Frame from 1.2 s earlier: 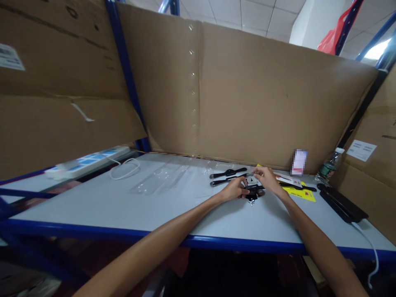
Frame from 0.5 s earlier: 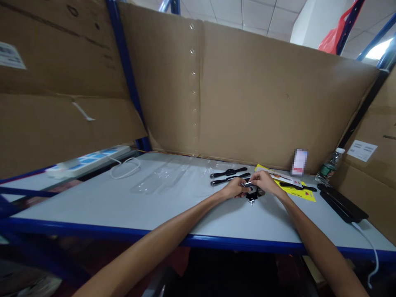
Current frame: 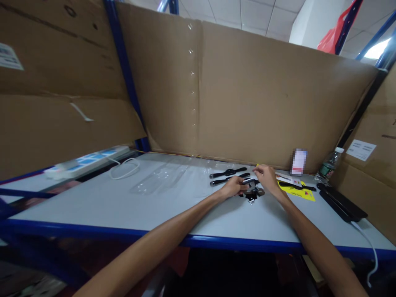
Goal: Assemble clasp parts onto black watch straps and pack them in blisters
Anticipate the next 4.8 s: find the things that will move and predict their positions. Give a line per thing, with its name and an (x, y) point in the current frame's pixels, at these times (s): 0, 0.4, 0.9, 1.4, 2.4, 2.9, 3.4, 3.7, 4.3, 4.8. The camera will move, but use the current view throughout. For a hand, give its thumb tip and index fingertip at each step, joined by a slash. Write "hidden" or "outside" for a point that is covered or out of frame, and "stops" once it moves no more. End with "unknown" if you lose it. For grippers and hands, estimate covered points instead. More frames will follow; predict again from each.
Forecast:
black watch strap: (247, 181) (246, 172) (242, 170) (243, 170) (243, 182) (242, 172) (243, 171) (244, 173) (245, 174) (244, 176)
left hand: (252, 187)/(243, 189) (246, 177)/(240, 180) (245, 175)/(240, 180) (245, 176)/(240, 180) (248, 174)/(245, 185) (243, 176)/(240, 180) (241, 175)/(240, 180) (243, 177)/(241, 182) (244, 179)/(242, 183) (247, 180)/(243, 184)
right hand: (256, 172)/(252, 173) (261, 173)/(258, 173) (254, 199)/(251, 195) (256, 201)/(255, 196) (249, 179)/(250, 178) (251, 181)/(253, 182) (254, 200)/(252, 201) (250, 180)/(249, 181) (249, 180)/(247, 176) (251, 184)/(244, 179)

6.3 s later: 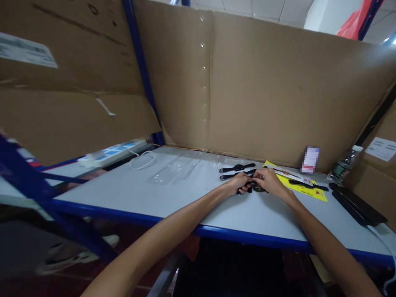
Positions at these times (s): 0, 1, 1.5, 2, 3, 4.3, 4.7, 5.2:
left hand: (255, 180)/(251, 182) (252, 173)/(252, 179) (264, 189)/(260, 185) (264, 188)/(261, 187) (256, 182)/(254, 184) (258, 184)/(258, 183) (266, 188)/(261, 184) (263, 186)/(259, 183)

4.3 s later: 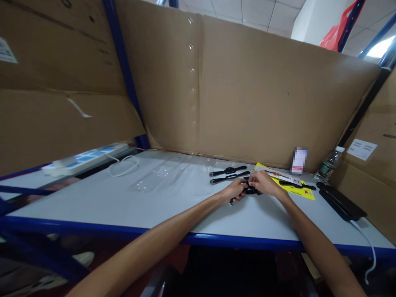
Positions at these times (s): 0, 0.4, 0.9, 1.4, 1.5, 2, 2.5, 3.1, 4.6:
left hand: (249, 186)/(249, 186) (257, 190)/(252, 187) (254, 189)/(250, 186) (247, 183)/(247, 185) (247, 183)/(249, 185) (247, 182)/(246, 184) (248, 177)/(245, 185) (248, 182)/(246, 185) (245, 182)/(245, 185)
right hand: (251, 183)/(249, 186) (250, 182)/(247, 183) (250, 182)/(248, 185) (250, 181)/(247, 182) (249, 181)/(247, 182) (248, 180)/(249, 181) (248, 177)/(250, 181) (250, 179)/(247, 182) (248, 177)/(247, 178)

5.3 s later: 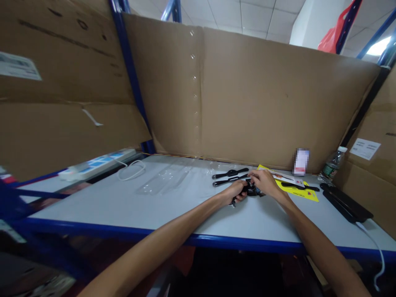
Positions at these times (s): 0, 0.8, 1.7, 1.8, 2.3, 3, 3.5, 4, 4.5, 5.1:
black watch strap: (246, 186) (246, 185) (246, 186) (246, 186) (246, 186) (246, 187) (247, 187) (245, 181) (246, 177) (248, 173)
left hand: (247, 184)/(247, 187) (248, 185)/(248, 187) (248, 183)/(248, 187) (247, 183)/(249, 188) (248, 182)/(249, 188) (248, 180)/(247, 188) (249, 181)/(248, 188) (246, 176)/(246, 181) (246, 175)/(245, 180) (249, 176)/(249, 180)
right hand: (252, 177)/(246, 177) (252, 179)/(245, 180) (253, 178)/(246, 179) (251, 179)/(245, 180) (251, 178)/(245, 180) (250, 183)/(247, 182) (252, 182)/(247, 180) (250, 177)/(252, 181) stops

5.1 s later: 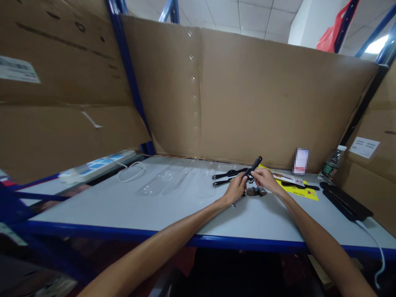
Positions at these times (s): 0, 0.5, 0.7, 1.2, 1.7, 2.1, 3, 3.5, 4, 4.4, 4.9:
left hand: (249, 176)/(249, 180) (247, 176)/(247, 174) (247, 177)/(247, 175) (249, 182)/(243, 179) (248, 185)/(238, 181) (250, 187)/(238, 182) (250, 185)/(238, 183) (248, 186)/(239, 183) (245, 184)/(242, 184) stops
right hand: (250, 171)/(255, 181) (261, 164)/(260, 167) (260, 166)/(259, 167) (258, 168)/(259, 175) (252, 176)/(255, 182) (251, 181)/(259, 186) stops

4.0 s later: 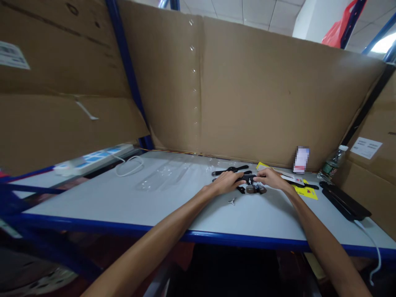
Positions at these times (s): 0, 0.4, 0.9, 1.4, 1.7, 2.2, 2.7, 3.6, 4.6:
left hand: (245, 182)/(242, 181) (245, 180)/(241, 183) (245, 179)/(240, 182) (245, 183)/(239, 175) stops
right hand: (253, 178)/(259, 184) (254, 179)/(258, 184) (254, 178)/(259, 183) (251, 176)/(253, 180) (251, 176)/(251, 178) stops

